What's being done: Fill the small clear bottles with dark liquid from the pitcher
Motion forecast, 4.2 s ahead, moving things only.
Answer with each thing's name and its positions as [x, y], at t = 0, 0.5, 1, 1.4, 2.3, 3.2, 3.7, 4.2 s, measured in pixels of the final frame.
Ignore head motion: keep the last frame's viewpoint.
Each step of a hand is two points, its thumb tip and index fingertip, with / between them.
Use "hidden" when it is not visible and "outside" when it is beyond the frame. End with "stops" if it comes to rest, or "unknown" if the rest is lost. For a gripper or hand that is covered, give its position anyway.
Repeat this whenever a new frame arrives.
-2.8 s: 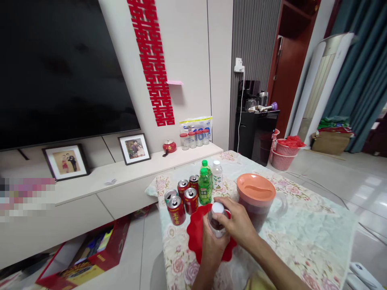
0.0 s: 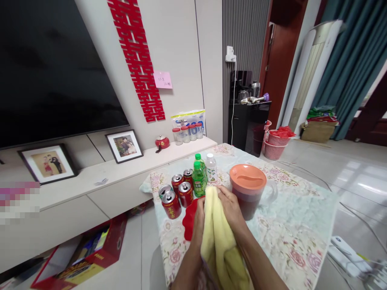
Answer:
yellow towel: [220, 240] [223, 257] [214, 259] [219, 254] [218, 256] [223, 270] [225, 269] [222, 264]
left hand: [213, 206]/[210, 201] [215, 218]/[210, 201] [214, 208]/[208, 205] [212, 211]/[208, 203] [208, 216]/[203, 205] [201, 229]/[195, 219] [206, 233]/[194, 216] [210, 220]/[193, 210]
right hand: [215, 188]/[208, 191] [213, 213]/[214, 211] [215, 224]/[215, 208] [218, 208]/[213, 198] [216, 208]/[209, 199] [219, 207]/[212, 203] [219, 208]/[211, 204] [217, 213]/[208, 205]

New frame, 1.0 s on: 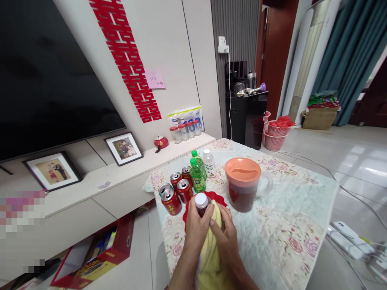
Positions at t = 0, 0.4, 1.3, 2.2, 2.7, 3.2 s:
yellow towel: [212, 250] [215, 245] [214, 247] [220, 259] [222, 258] [218, 254]
left hand: [210, 203]/[204, 199] [208, 205]/[204, 198] [204, 211]/[200, 200] [198, 223]/[193, 214] [203, 226]/[192, 211] [206, 214]/[191, 205]
right hand: [212, 217]/[212, 202] [214, 202]/[209, 193] [212, 202]/[205, 194] [215, 201]/[209, 198] [215, 202]/[208, 198] [213, 207]/[205, 200]

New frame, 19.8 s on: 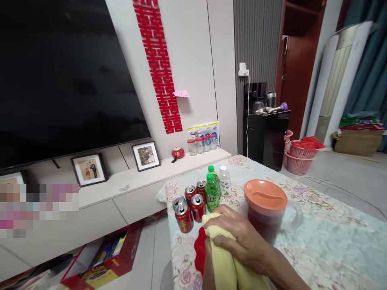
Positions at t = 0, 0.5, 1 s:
yellow towel: [229, 262] [226, 258] [239, 252]
right hand: [211, 236]/[204, 233] [211, 218]/[210, 227] [226, 211]/[216, 206]

